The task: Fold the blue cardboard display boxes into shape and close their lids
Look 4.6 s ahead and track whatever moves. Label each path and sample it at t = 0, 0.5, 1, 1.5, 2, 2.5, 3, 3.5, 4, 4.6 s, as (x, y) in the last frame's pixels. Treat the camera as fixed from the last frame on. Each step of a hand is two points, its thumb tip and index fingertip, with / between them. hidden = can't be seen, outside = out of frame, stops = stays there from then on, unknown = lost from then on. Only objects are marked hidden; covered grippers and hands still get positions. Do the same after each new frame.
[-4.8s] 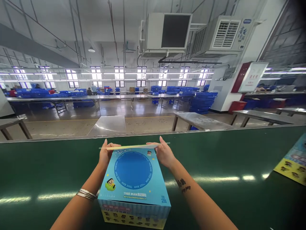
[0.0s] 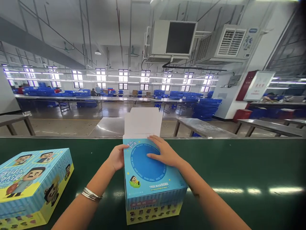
blue and yellow cardboard display box: (152, 179) (145, 179) (136, 178) (128, 180) (113, 181) (104, 181) (91, 183) (78, 182) (72, 181) (66, 176)
left hand: (131, 147)/(135, 146) (125, 142)/(125, 142) (120, 143)/(121, 146) (106, 139)/(110, 148) (104, 200)/(112, 183) (94, 187)/(104, 178) (72, 201)/(82, 180) unknown
right hand: (148, 154)/(148, 138) (133, 152)/(140, 147) (144, 147)/(144, 144) (138, 145)/(136, 147) (118, 204)/(117, 184) (109, 183)/(112, 184) (94, 195)/(90, 182) (72, 199)/(74, 179) (67, 198)/(68, 179) (59, 193)/(57, 178)

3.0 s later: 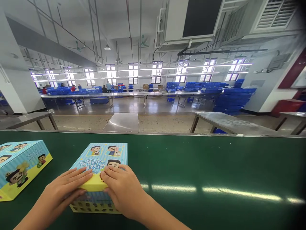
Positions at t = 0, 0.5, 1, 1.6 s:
blue and yellow cardboard display box: (100, 177) (89, 175) (84, 173) (79, 168)
right hand: (103, 190)/(99, 176) (83, 191)/(84, 172) (78, 189)/(79, 171) (72, 183)/(71, 169)

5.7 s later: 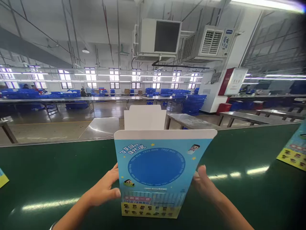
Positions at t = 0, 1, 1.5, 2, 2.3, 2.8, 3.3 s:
blue and yellow cardboard display box: (153, 176) (127, 177) (118, 179) (105, 181) (94, 184) (87, 180) (80, 183)
left hand: (122, 185)/(137, 185) (115, 138)/(113, 137) (110, 142)/(111, 143) (91, 137)/(99, 142) (89, 163)/(92, 155) (75, 203)/(87, 183) (65, 194)/(79, 179)
right hand: (187, 166)/(169, 166) (123, 148)/(132, 144) (133, 146)/(135, 141) (127, 142)/(125, 144) (119, 165)/(116, 161) (92, 197)/(91, 184) (82, 192)/(83, 184)

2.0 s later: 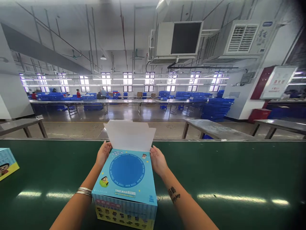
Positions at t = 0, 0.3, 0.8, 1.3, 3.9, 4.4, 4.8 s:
blue and yellow cardboard display box: (127, 184) (121, 185) (116, 180) (109, 182) (25, 177) stops
blue and yellow cardboard display box: hidden hidden hidden hidden (201, 190) (189, 186) (192, 186)
left hand: (110, 138)/(117, 143) (110, 163)/(111, 156) (97, 200)/(107, 182) (89, 189)/(101, 178) (163, 173)/(168, 169) unknown
right hand: (145, 147)/(142, 148) (138, 169)/(134, 164) (112, 197)/(111, 185) (104, 190)/(105, 183) (255, 201)/(231, 189) (205, 181)/(210, 183) unknown

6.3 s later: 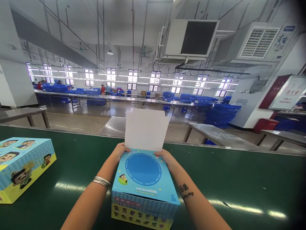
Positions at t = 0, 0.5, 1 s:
blue and yellow cardboard display box: (143, 185) (134, 184) (123, 181)
left hand: (131, 143)/(132, 146) (121, 146)/(120, 151) (115, 198)/(122, 178)
right hand: (154, 153)/(154, 149) (152, 153)/(147, 153) (126, 196)/(124, 180)

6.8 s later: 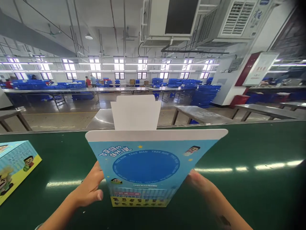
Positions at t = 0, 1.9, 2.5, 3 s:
blue and yellow cardboard display box: (142, 166) (144, 168) (127, 174) (115, 174)
left hand: (107, 187)/(119, 181) (126, 135)/(125, 134) (113, 186)/(123, 169) (105, 189)/(112, 172)

